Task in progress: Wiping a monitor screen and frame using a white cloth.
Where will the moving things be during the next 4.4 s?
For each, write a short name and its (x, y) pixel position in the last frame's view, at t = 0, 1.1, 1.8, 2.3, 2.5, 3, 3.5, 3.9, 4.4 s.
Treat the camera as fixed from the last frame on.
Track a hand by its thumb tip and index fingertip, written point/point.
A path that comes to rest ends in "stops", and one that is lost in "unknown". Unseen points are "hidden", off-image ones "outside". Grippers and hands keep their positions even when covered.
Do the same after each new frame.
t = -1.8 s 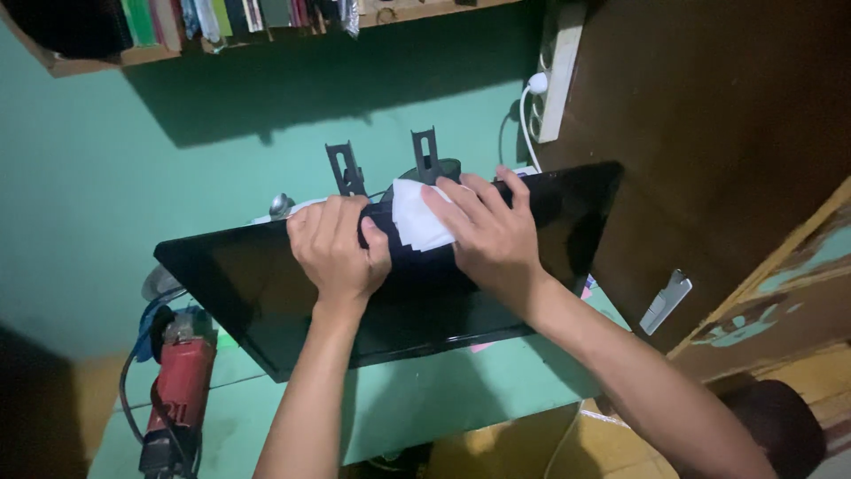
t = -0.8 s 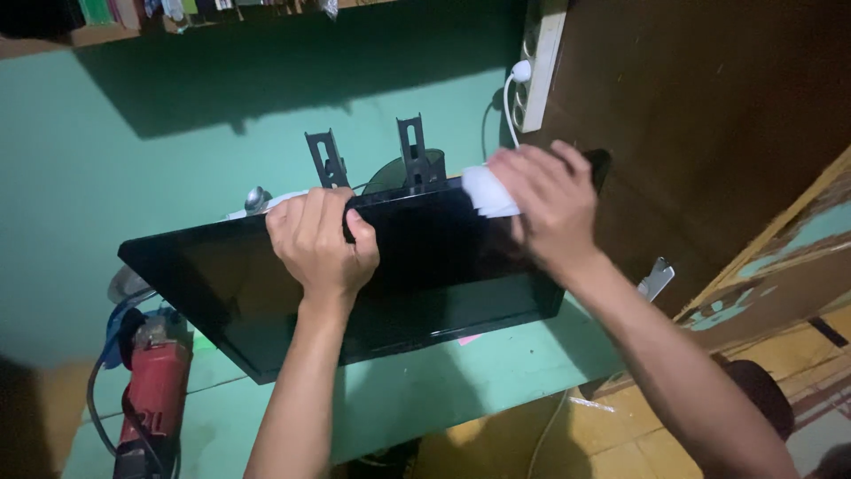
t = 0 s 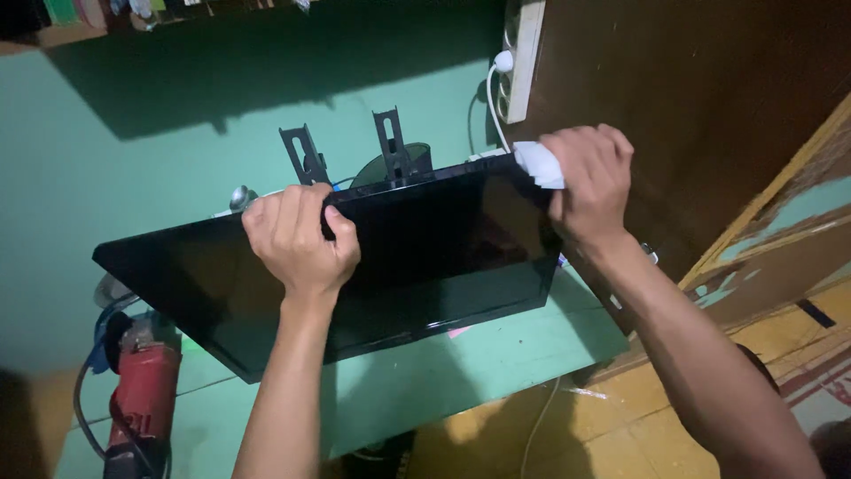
white cloth: (539, 164) (557, 207) (430, 187) (499, 171) (545, 157) (455, 179) (482, 175) (514, 164) (431, 185)
right hand: (550, 166)/(543, 142) (560, 212)/(552, 196) (440, 192)/(437, 161) (519, 174)/(502, 152) (559, 163)/(549, 142) (467, 178)/(460, 162) (496, 173)/(484, 153) (524, 168)/(517, 148) (452, 189)/(439, 160)

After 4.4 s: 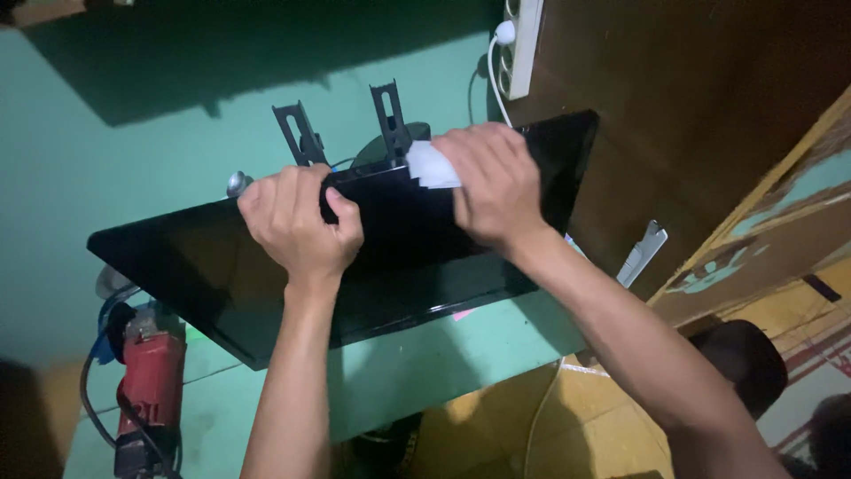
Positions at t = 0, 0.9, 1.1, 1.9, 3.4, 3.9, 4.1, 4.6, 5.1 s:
white cloth: (432, 164) (603, 103) (597, 156) (566, 187) (574, 222) (540, 178) (522, 225) (541, 206) (507, 136)
right hand: (455, 167)/(440, 136) (604, 135)/(589, 111) (594, 185)/(587, 146) (579, 206)/(564, 181) (587, 245)/(569, 227) (548, 196)/(538, 176) (543, 238)/(527, 222) (559, 219)/(553, 202) (531, 153)/(513, 128)

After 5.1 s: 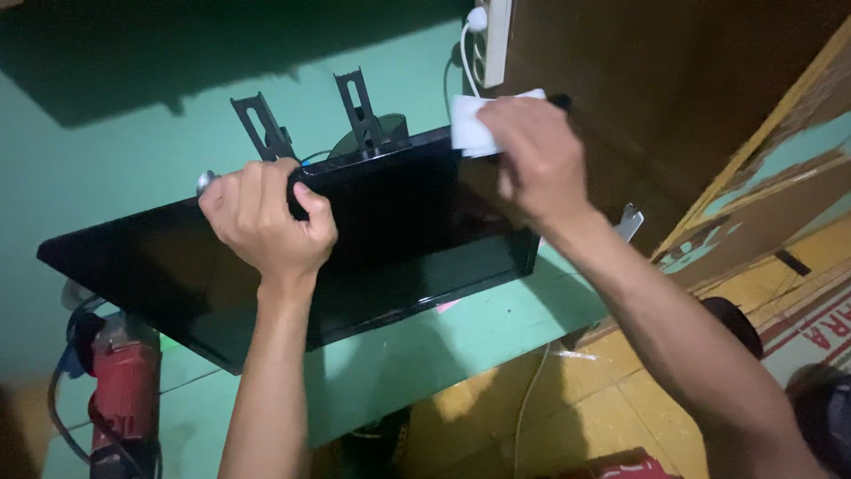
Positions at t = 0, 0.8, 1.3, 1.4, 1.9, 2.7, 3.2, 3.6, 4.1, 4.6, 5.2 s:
white cloth: (479, 124) (515, 113) (441, 137) (461, 130) (468, 126) (523, 112) (430, 138) (461, 132) (481, 125) (439, 137) (478, 125)
right hand: (504, 141)/(484, 115) (538, 130)/(523, 101) (469, 150)/(449, 123) (492, 147)/(467, 121) (496, 140)/(476, 114) (539, 129)/(525, 101) (461, 160)/(441, 125) (492, 146)/(469, 117) (503, 134)/(488, 108) (466, 156)/(449, 123) (496, 141)/(488, 111)

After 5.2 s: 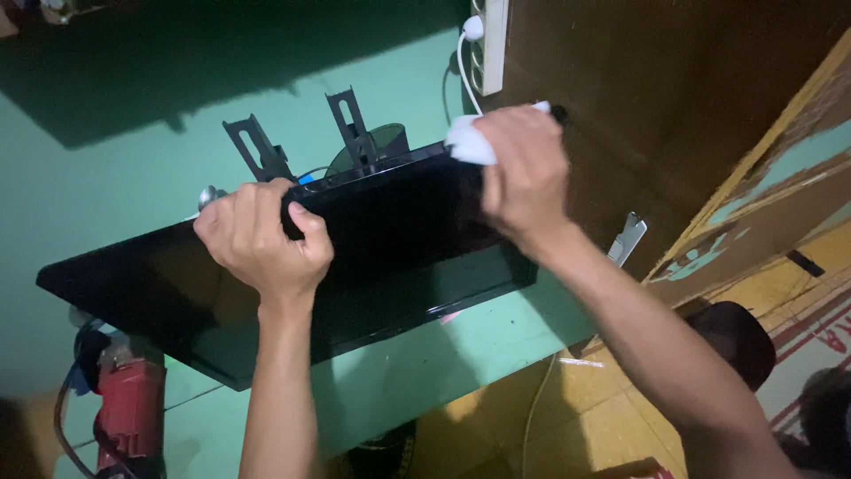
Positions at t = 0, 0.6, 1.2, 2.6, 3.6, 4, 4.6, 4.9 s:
white cloth: (471, 140) (464, 142) (470, 140) (431, 154) (400, 164) (448, 150) (448, 150) (414, 160)
right hand: (489, 154)/(480, 126) (487, 160)/(472, 130) (486, 152)/(477, 124) (460, 169)/(440, 136) (428, 185)/(412, 149) (474, 166)/(454, 134) (468, 160)/(457, 132) (442, 177)/(422, 140)

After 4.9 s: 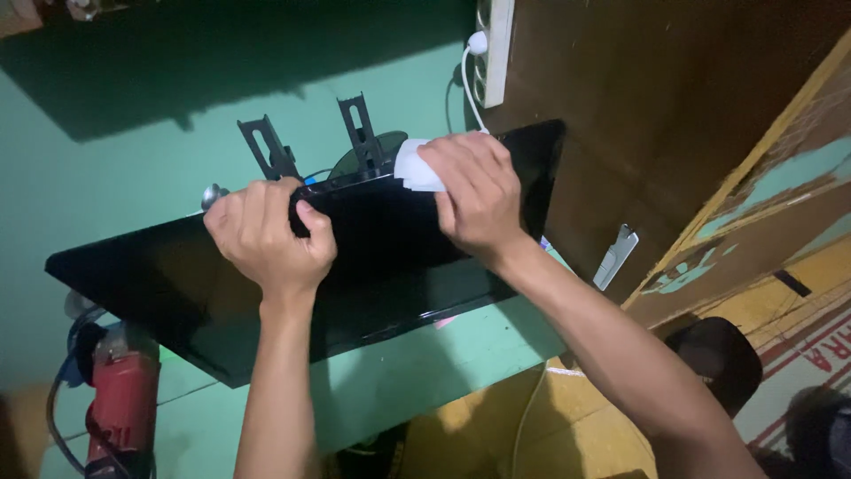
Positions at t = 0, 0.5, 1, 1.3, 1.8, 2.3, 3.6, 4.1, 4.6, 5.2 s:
white cloth: (419, 164) (522, 138) (450, 156) (470, 152) (512, 142) (439, 160) (486, 146) (428, 163) (515, 139) (394, 174)
left hand: (308, 204)/(298, 192) (307, 203)/(299, 191) (310, 205)/(298, 195) (304, 207)/(297, 197) (302, 206)/(248, 151) (298, 202)/(251, 144) (302, 206)/(295, 176) (300, 206)/(294, 175) (302, 205)/(295, 167) (303, 204)/(300, 184)
right hand: (444, 181)/(428, 146) (533, 145)/(523, 126) (471, 168)/(461, 141) (488, 166)/(475, 136) (522, 147)/(510, 124) (458, 167)/(443, 143) (502, 152)/(490, 130) (452, 178)/(435, 146) (525, 151)/(515, 128) (425, 187)/(405, 152)

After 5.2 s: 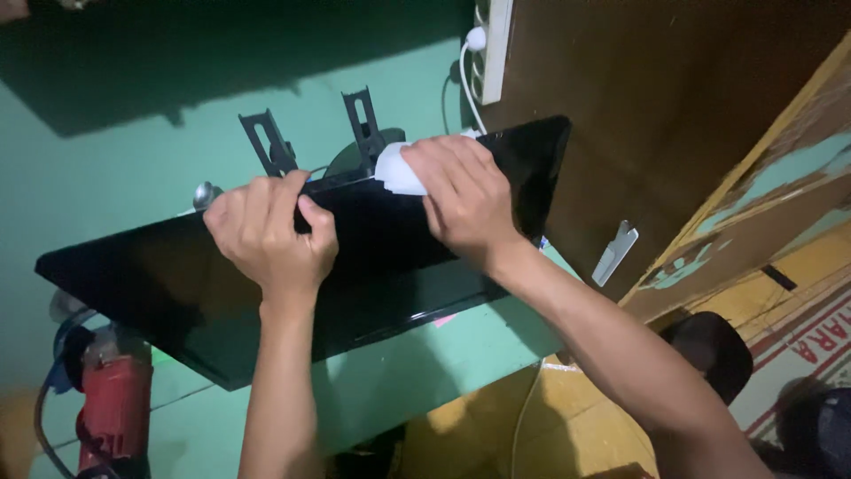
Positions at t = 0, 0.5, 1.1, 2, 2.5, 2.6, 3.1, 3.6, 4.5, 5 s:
white cloth: (400, 169) (518, 136) (396, 168) (430, 157) (440, 158) (472, 149) (453, 153) (475, 149) (427, 161) (552, 121)
right hand: (430, 182)/(412, 146) (531, 147)/(519, 121) (430, 185)/(409, 146) (451, 173)/(442, 136) (467, 172)/(449, 140) (492, 162)/(478, 134) (475, 159)/(464, 138) (492, 165)/(480, 137) (456, 168)/(438, 140) (565, 139)/(553, 115)

